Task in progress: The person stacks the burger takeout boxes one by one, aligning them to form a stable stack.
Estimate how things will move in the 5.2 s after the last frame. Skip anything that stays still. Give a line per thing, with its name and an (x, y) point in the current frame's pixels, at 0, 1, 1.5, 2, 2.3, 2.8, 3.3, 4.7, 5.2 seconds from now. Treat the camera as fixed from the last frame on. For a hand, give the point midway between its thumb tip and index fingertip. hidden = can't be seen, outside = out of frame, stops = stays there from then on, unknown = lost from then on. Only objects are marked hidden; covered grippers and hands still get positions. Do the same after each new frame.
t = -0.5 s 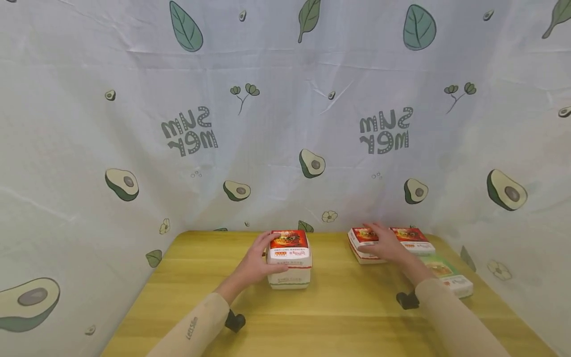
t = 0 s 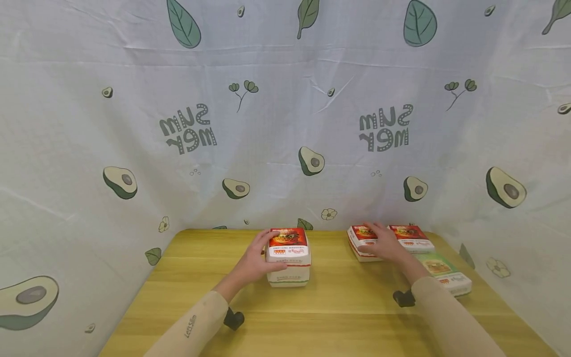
right hand: (372, 237) (374, 243) (374, 245) stops

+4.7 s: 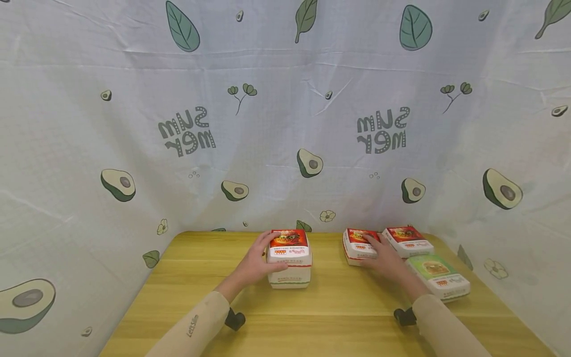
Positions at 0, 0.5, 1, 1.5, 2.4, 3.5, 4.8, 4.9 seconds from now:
red and white burger box: (362, 246) (362, 246) (362, 247) (360, 244) (355, 237) (336, 224) (321, 223) (319, 223)

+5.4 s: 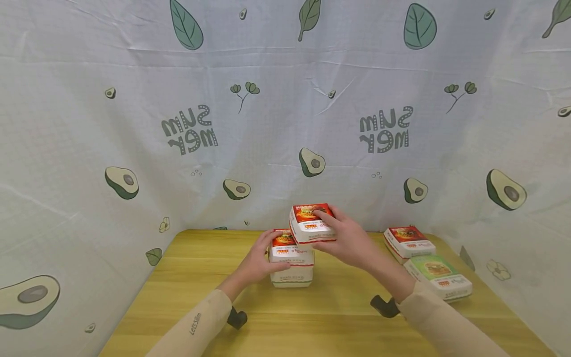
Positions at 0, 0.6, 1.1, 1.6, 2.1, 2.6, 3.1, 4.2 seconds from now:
red and white burger box: (313, 224) (303, 225) (299, 226) (298, 227) (298, 228) (295, 229) (293, 229) hidden
right hand: (324, 229) (313, 230) (309, 232) stops

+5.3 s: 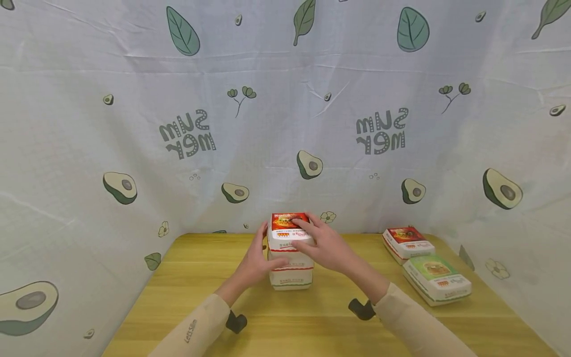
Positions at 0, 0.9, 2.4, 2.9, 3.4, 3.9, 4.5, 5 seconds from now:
right hand: (302, 233) (302, 234) (304, 231) (311, 230) (322, 229) (344, 232) (366, 241) (391, 247)

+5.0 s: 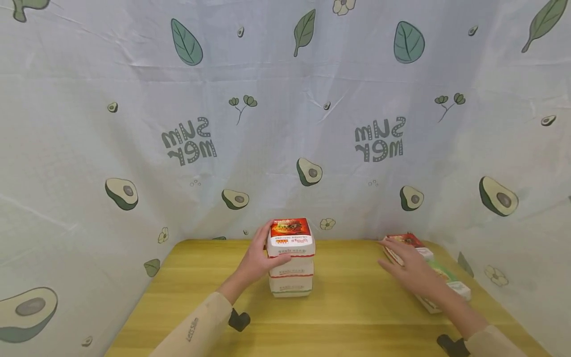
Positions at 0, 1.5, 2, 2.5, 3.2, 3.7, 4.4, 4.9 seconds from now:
green and white burger box: (440, 283) (440, 283) (440, 283) (433, 285) (434, 286) (433, 286) (430, 289) (428, 287)
right hand: (390, 253) (433, 264) (440, 269) (443, 276) (447, 281) stops

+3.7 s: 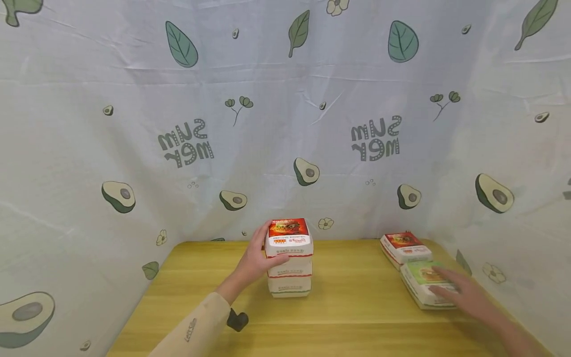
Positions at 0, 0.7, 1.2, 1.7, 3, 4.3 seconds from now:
green and white burger box: (430, 284) (427, 286) (426, 285) (425, 283) (415, 273) (394, 254)
right hand: (446, 279) (443, 282) (443, 282) (442, 281) (432, 272) (408, 256)

